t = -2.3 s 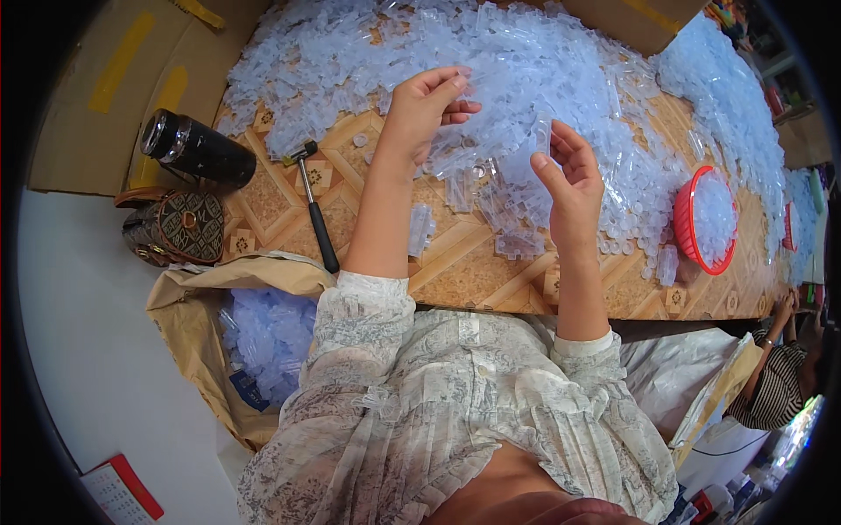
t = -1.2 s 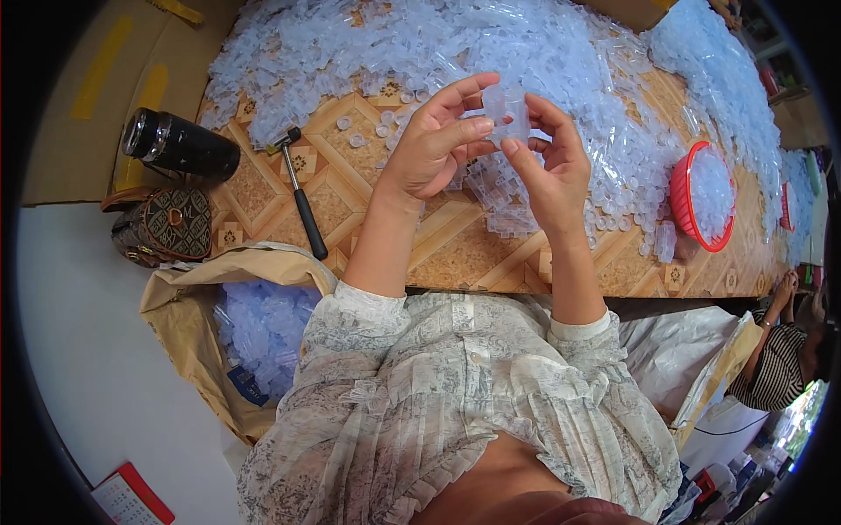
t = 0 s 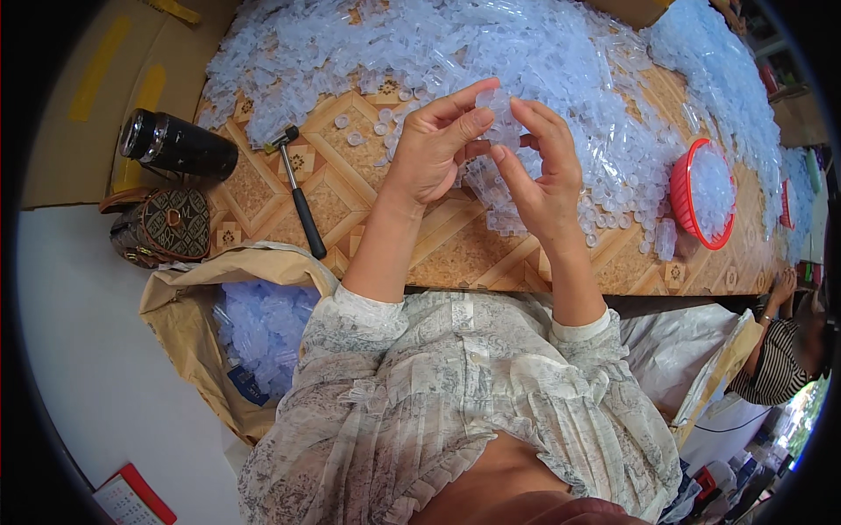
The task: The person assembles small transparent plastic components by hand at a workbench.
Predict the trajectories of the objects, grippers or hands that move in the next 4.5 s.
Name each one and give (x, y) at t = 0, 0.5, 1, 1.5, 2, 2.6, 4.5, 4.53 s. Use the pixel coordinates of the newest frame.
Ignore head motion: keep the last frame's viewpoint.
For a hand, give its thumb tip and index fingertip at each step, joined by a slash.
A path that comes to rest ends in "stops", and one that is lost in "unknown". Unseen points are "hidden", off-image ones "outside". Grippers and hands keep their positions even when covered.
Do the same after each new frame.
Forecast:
clear plastic assembly: (499, 118) (501, 124) (510, 114) (404, 91) (345, 103) (399, 111) (509, 159) (510, 164)
left hand: (485, 116)/(492, 85) (491, 122)/(494, 88) (489, 105)/(499, 85) (377, 82)/(388, 65) (302, 91)/(343, 71) (364, 82)/(403, 77) (512, 146)/(502, 140) (513, 151)/(502, 145)
right hand: (501, 150)/(516, 105) (503, 156)/(518, 111) (505, 142)/(525, 95) (470, 112)/(474, 79) (406, 153)/(398, 145) (445, 106)/(446, 82) (525, 85)/(479, 111) (524, 86)/(482, 107)

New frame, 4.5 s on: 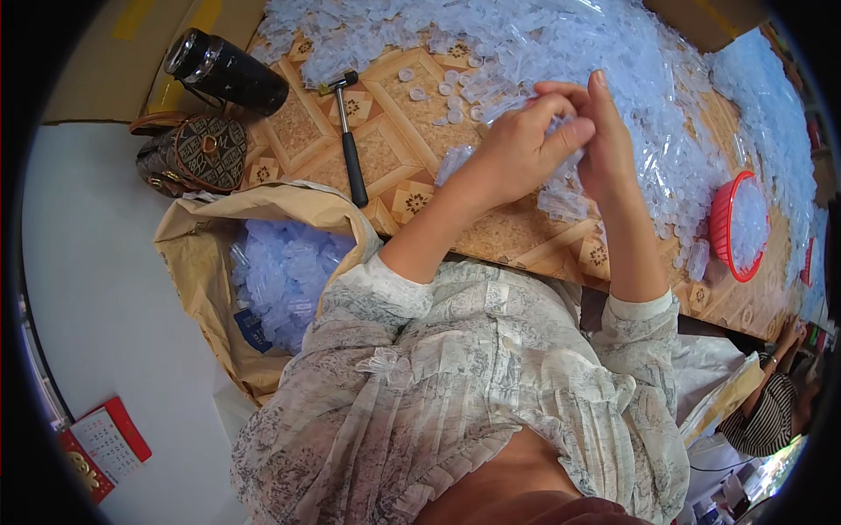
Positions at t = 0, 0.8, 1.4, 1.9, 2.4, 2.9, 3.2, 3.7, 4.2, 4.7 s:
clear plastic assembly: (455, 164) (493, 172) (339, 194) hidden hidden hidden hidden hidden hidden hidden
clear plastic assembly: (506, 134) (506, 134) (506, 134) (506, 134) (522, 112) (529, 95) (544, 95) (533, 107) stops
left hand: (581, 134)/(567, 128) (497, 189)/(476, 142) (351, 197)/(321, 170) (502, 157)/(475, 121) (523, 136)/(511, 104) (504, 73)/(500, 56) (506, 82)/(517, 62) (504, 89)/(520, 69) (518, 99)/(527, 71) (528, 107)/(533, 73)
right hand: (598, 75)/(552, 87) (521, 111)/(515, 92) (556, 80)/(547, 75) (570, 76)/(558, 68) (550, 95)/(540, 78) (544, 115)/(544, 91) (556, 117)/(568, 90) (537, 129)/(555, 98) (531, 137)/(546, 98) (535, 138)/(549, 96)

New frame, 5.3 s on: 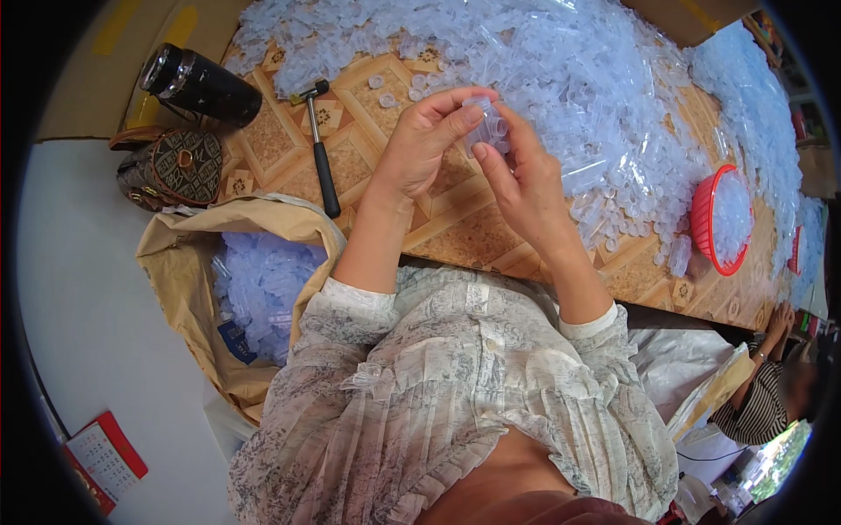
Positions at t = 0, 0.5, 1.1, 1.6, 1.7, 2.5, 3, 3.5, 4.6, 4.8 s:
clear plastic assembly: (485, 125) (406, 95) (442, 111) (463, 119) (466, 120) (505, 162) (501, 158) (482, 150) (475, 172) (475, 172)
clear plastic assembly: hidden hidden hidden hidden hidden hidden hidden hidden (453, 87) (481, 78)
left hand: (475, 109)/(491, 93) (363, 69)/(400, 61) (410, 70)/(443, 84) (444, 77)/(462, 92) (447, 80)/(461, 93) (502, 122)/(508, 119) (490, 103)/(514, 125) (461, 95)/(497, 126) (398, 37)/(381, 26) (403, 37)/(385, 29)
right hand: (482, 149)/(499, 106) (494, 116)/(499, 106) (491, 117)/(497, 104) (474, 123)/(478, 105) (473, 125)/(478, 108) (523, 87)/(477, 114) (539, 87)/(479, 106) (485, 147)/(478, 105) (482, 97)/(476, 85) (500, 90)/(498, 73)

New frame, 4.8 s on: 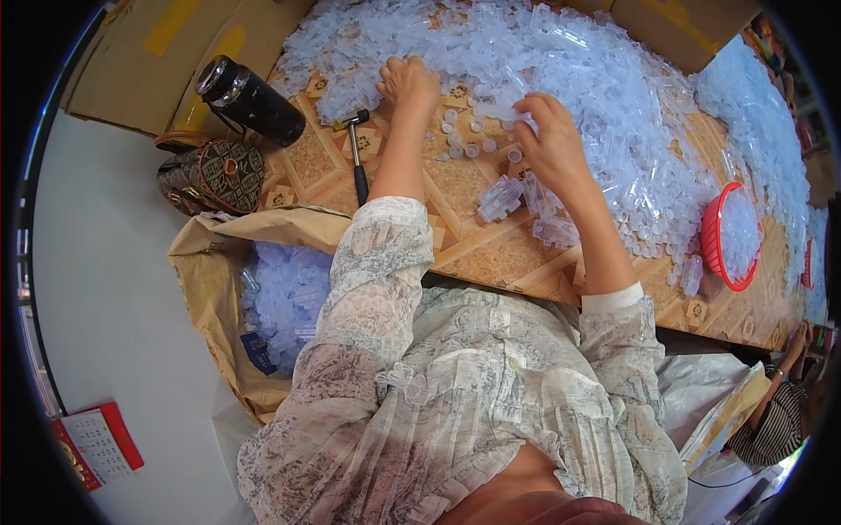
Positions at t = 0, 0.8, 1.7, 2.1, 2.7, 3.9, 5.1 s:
clear plastic assembly: (506, 113) (535, 132) (516, 144) (528, 132) (525, 134) (457, 124) (491, 129)
left hand: (436, 74)/(419, 66) (507, 139)/(507, 131) (501, 111)/(519, 104) (502, 116)/(512, 100) (498, 113)/(517, 102) (433, 105)/(449, 105) (468, 110)/(485, 105)
right hand: (522, 124)/(521, 108) (558, 145)/(554, 123) (541, 162)/(533, 143) (556, 139)/(541, 136) (529, 147)/(543, 126) (485, 80)/(493, 76) (505, 127)/(506, 102)

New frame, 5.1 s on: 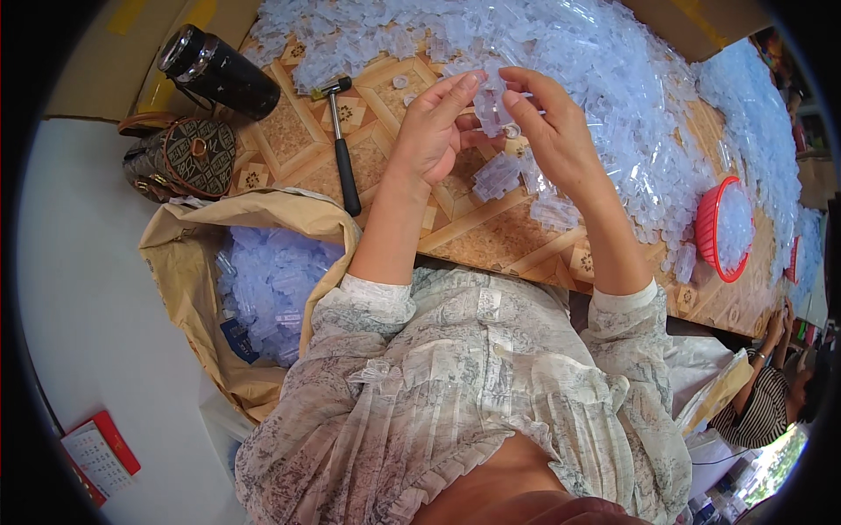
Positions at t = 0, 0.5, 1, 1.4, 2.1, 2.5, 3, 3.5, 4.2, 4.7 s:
clear plastic assembly: (491, 102) (493, 105) (498, 103) (499, 104) (501, 114) (479, 127) (439, 99) (457, 113) (483, 126) (525, 140)
left hand: (467, 80)/(484, 76) (470, 85)/(486, 74) (471, 86)/(485, 66) (479, 94)/(489, 70) (486, 99)/(488, 80) (461, 118)/(467, 94) (407, 85)/(422, 77) (428, 84)/(465, 85) (454, 88)/(480, 91) (543, 134)/(523, 106)
right hand: (508, 102)/(509, 74) (500, 106)/(511, 83) (498, 131)/(513, 82) (499, 136)/(512, 85) (498, 135)/(513, 85) (480, 148)/(495, 101) (520, 130)/(523, 124) (510, 119)/(503, 111) (500, 131)/(499, 125) (563, 94)/(511, 115)

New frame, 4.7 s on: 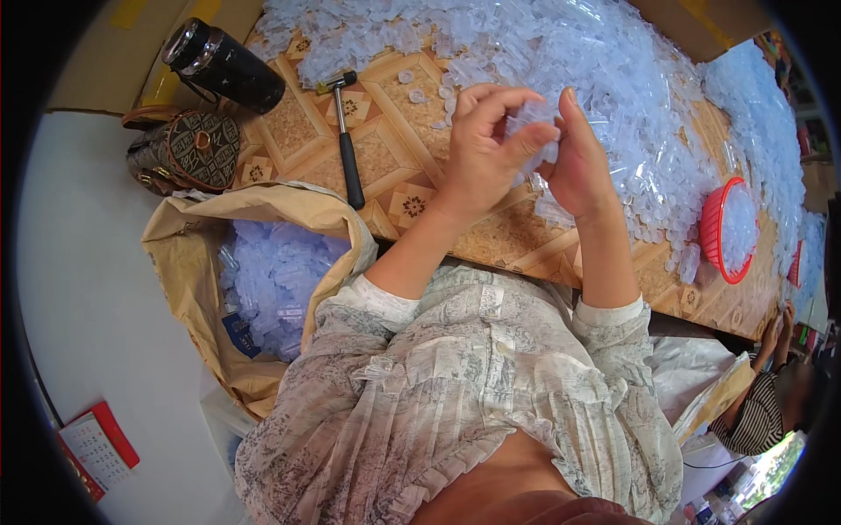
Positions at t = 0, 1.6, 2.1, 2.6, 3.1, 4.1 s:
clear plastic assembly: (531, 135) (503, 172) stops
clear plastic assembly: hidden hidden (503, 66) (567, 105) (568, 124) (545, 104)
left hand: (549, 128)/(528, 101) (414, 78)/(400, 75) (429, 29)/(423, 16) (422, 34)/(416, 26) (435, 30)/(436, 19) (515, 79)/(532, 66)
right hand: (569, 90)/(516, 110) (478, 87)/(486, 67) (497, 83)/(515, 57) (601, 103)/(554, 88) (594, 132)/(555, 99) (544, 128)/(575, 97)

